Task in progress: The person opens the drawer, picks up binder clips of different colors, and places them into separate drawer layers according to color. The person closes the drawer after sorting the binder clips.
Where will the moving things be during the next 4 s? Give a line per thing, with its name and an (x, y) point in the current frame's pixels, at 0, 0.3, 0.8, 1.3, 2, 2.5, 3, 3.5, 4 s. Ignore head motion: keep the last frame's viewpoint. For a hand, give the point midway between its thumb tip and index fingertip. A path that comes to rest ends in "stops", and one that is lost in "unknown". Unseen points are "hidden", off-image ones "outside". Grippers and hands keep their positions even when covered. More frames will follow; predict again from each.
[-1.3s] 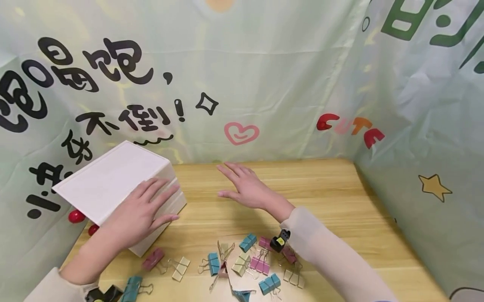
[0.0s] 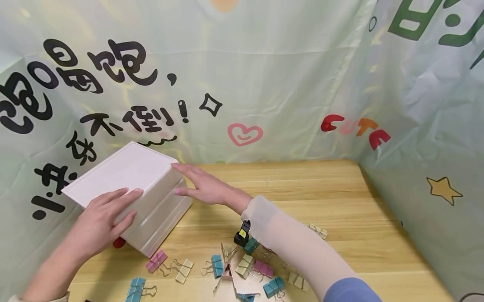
white drawer cabinet with red knobs: (130, 193) (137, 192) (145, 192) (150, 193) (170, 187) (180, 186) (192, 184) (202, 183) (217, 181)
white drawer with red knob: hidden hidden hidden hidden hidden (156, 208) (177, 207) (192, 203) (212, 199)
left hand: (143, 204) (151, 201) (166, 197) (143, 195) (170, 189) (164, 187) (179, 187) (193, 184) (213, 181)
right hand: (177, 177) (181, 176) (168, 186) (170, 191) (186, 184) (193, 191) (211, 186) (218, 190) (239, 184)

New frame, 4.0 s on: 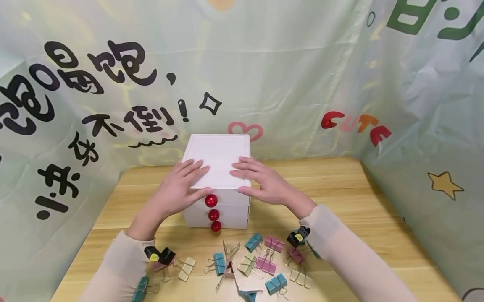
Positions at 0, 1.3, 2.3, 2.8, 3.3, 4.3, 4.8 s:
white drawer cabinet with red knobs: (217, 179) (245, 175) (257, 170) stops
white drawer with red knob: (212, 197) (246, 192) (259, 183) stops
left hand: (213, 180) (230, 177) (243, 169) (254, 186) (265, 203) (267, 187) (268, 193)
right hand: (238, 182) (271, 174) (280, 155) (274, 155) stops

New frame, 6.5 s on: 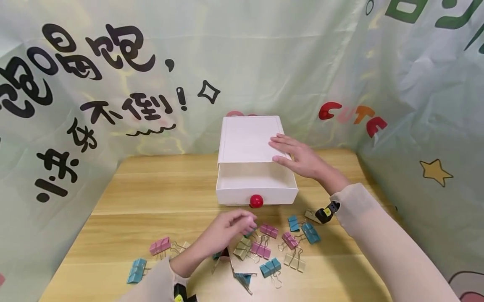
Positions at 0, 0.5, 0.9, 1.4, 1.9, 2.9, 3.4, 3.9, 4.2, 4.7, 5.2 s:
yellow binder clip: (184, 247) (184, 247) (184, 247) (184, 247) (184, 247) (185, 252) (184, 252) (187, 231) (189, 212) (204, 186) (227, 173)
left hand: (259, 219) (241, 203) (239, 193) (217, 193) (201, 220) (191, 255) (190, 255) (194, 233) (196, 211) (210, 187) (233, 173)

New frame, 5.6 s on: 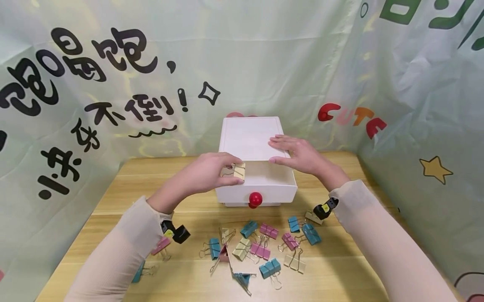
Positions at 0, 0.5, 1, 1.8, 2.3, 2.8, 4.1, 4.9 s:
yellow binder clip: (239, 172) (244, 172) (244, 179) stops
yellow binder clip: (225, 234) (225, 234) (225, 234) (225, 234) (225, 234) (225, 234) (216, 243) (212, 240)
left hand: (246, 173) (252, 175) (250, 179) (215, 175) (207, 194) (219, 226) (224, 244) (217, 243)

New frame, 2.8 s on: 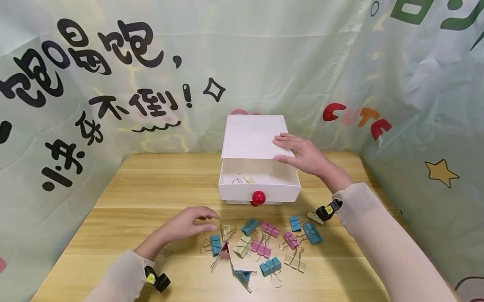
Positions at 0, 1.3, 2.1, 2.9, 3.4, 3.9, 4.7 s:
yellow binder clip: (227, 231) (219, 240) (214, 237) (220, 225) (225, 203) (235, 177) (256, 165)
left hand: (221, 223) (226, 241) (220, 240) (222, 226) (226, 203) (235, 178) (255, 164)

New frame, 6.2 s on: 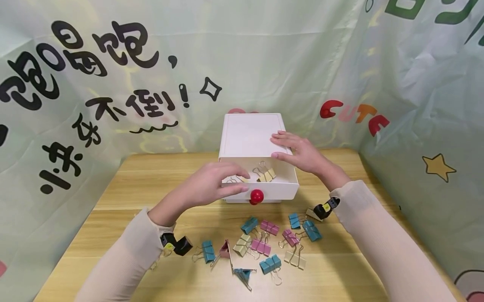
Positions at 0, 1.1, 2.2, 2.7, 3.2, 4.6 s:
yellow binder clip: (243, 244) (243, 244) (244, 246) (246, 248) (247, 248) (258, 240)
left hand: (252, 185) (255, 233) (254, 247) (255, 249) (254, 252) (265, 242)

